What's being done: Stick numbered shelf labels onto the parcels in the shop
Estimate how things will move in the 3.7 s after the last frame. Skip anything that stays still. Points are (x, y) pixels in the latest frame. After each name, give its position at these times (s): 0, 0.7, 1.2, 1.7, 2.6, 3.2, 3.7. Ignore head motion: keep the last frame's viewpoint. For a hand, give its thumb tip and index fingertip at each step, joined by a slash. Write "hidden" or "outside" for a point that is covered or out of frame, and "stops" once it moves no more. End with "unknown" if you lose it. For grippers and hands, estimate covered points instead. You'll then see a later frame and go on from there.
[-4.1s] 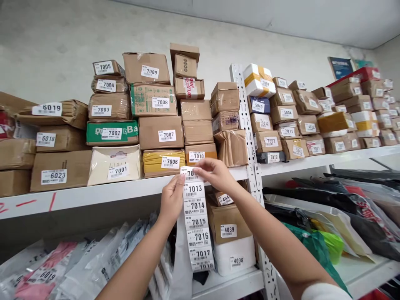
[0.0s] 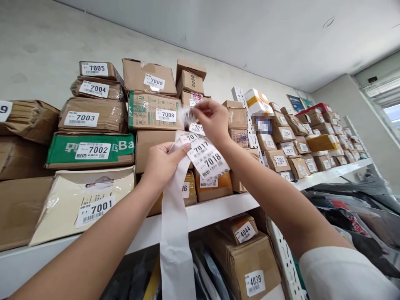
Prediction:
long strip of numbered labels: (189, 167) (172, 164) (180, 175) (179, 221) (169, 244) (282, 268) (289, 292)
small flat cardboard box: (192, 67) (192, 67) (192, 67) (192, 67) (220, 105) (261, 161) (246, 167)
white label 7015: (186, 116) (194, 83) stops
white label 7016: (189, 137) (175, 138) (178, 143) (193, 53) (240, 81) (399, 170) (313, 167)
left hand: (194, 146)/(188, 153) (171, 148)/(173, 152) (172, 145)/(166, 161) (172, 190)/(156, 207) (184, 168)/(164, 140) (251, 176)/(244, 150) (247, 188)/(241, 160)
right hand: (194, 106)/(193, 108) (167, 135)/(170, 132) (184, 132)/(186, 132) (193, 56)/(197, 51) unknown

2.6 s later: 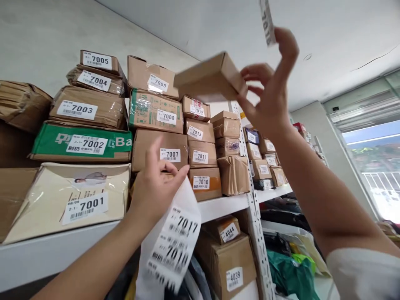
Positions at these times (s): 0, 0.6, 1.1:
long strip of numbered labels: (172, 238) (265, 255) (269, 272)
small flat cardboard box: (219, 113) (254, 168) (240, 173)
white label 7016: (242, 100) (342, 182) (292, 176)
left hand: (188, 169)/(170, 142) (245, 180)/(241, 158) (241, 190)/(238, 166)

